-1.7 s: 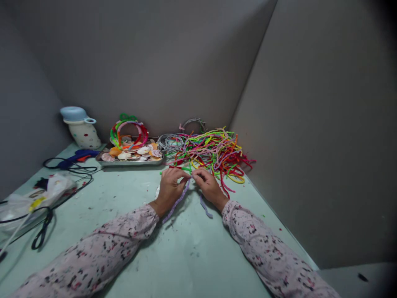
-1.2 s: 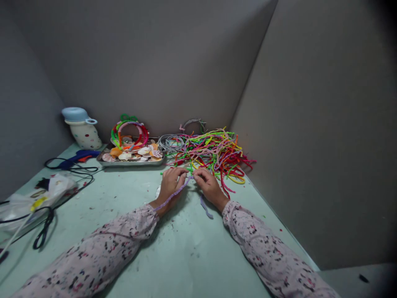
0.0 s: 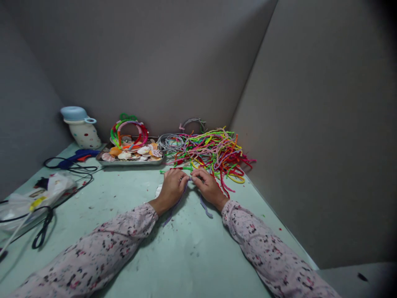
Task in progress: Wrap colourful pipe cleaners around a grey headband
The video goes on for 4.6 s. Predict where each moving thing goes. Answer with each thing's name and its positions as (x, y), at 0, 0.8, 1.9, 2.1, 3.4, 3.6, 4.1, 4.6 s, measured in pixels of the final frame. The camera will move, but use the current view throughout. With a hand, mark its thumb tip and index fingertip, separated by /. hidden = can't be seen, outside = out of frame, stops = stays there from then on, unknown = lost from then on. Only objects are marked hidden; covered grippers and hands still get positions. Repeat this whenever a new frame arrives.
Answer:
lavender pipe cleaner: (188, 182) (189, 180) (190, 179) (190, 179) (190, 177) (191, 177) (190, 177) (190, 173)

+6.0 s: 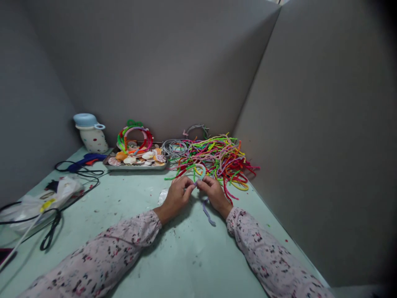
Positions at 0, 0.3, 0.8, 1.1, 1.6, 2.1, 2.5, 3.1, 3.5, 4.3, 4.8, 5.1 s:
lavender pipe cleaner: (196, 184) (197, 184) (197, 184) (196, 185) (196, 185) (196, 183) (195, 181) (196, 180) (196, 178) (195, 180) (188, 177) (190, 175)
left hand: (194, 185)/(193, 188) (196, 186)/(195, 188) (195, 186)/(195, 190) (195, 186)/(194, 190) (196, 188)/(195, 189) (194, 186)/(193, 189) (192, 184)/(192, 187) (193, 185)/(193, 183) (192, 183)/(194, 182) (192, 183)/(193, 182) (187, 179)/(184, 172) (191, 183)/(192, 184)
right hand: (198, 182)/(199, 186) (199, 180)/(201, 187) (199, 181)/(200, 187) (199, 181)/(199, 187) (200, 180)/(200, 185) (199, 180)/(199, 186) (201, 178)/(200, 172) (201, 180)/(198, 174) (201, 179)/(198, 175) (197, 182)/(195, 180) (199, 180)/(197, 179) (200, 179)/(199, 178)

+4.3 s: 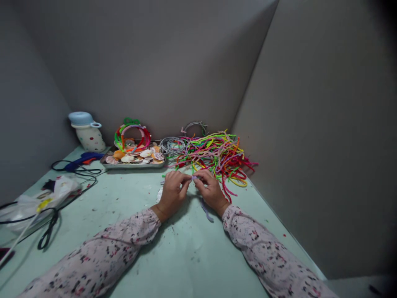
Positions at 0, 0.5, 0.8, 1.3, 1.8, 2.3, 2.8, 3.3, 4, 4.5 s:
lavender pipe cleaner: (194, 178) (186, 175) (188, 173) (185, 173) (183, 174) (184, 169) (185, 171) stops
thin grey headband: hidden (189, 178) (192, 177) (181, 173) stops
left hand: (190, 181)/(191, 180) (185, 177)/(182, 170) (190, 181)/(190, 182) (191, 180)/(190, 184) (190, 179)/(188, 186) (191, 180)/(189, 186) (191, 179)/(189, 186) (190, 179)/(187, 186) (190, 179)/(188, 184) (189, 180)/(189, 183)

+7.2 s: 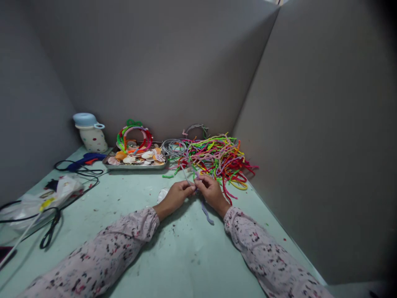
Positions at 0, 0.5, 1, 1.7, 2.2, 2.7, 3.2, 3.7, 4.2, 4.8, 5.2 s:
lavender pipe cleaner: (195, 172) (193, 170) (190, 171) (190, 172) (190, 173) (189, 173) (183, 174) (182, 175) (186, 174) stops
left hand: (197, 188)/(196, 193) (191, 180)/(192, 182) (190, 178)/(189, 183) (189, 178)/(188, 182) (190, 178)/(190, 181) (190, 178)/(190, 180) (190, 181)/(189, 181) (189, 181)/(189, 181) (190, 181)/(190, 182) (188, 180)/(190, 177) (188, 180)/(190, 178)

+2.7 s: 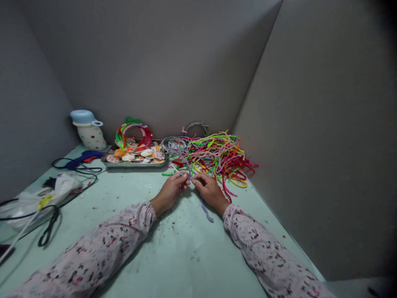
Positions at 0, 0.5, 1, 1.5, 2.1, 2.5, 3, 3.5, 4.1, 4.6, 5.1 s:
lavender pipe cleaner: (189, 170) (182, 171) (181, 171) (185, 171) (183, 167) (183, 169) (178, 174) (177, 187) (177, 183) (179, 195) (179, 194)
thin grey headband: (179, 172) (179, 172) (179, 173) (191, 176) stops

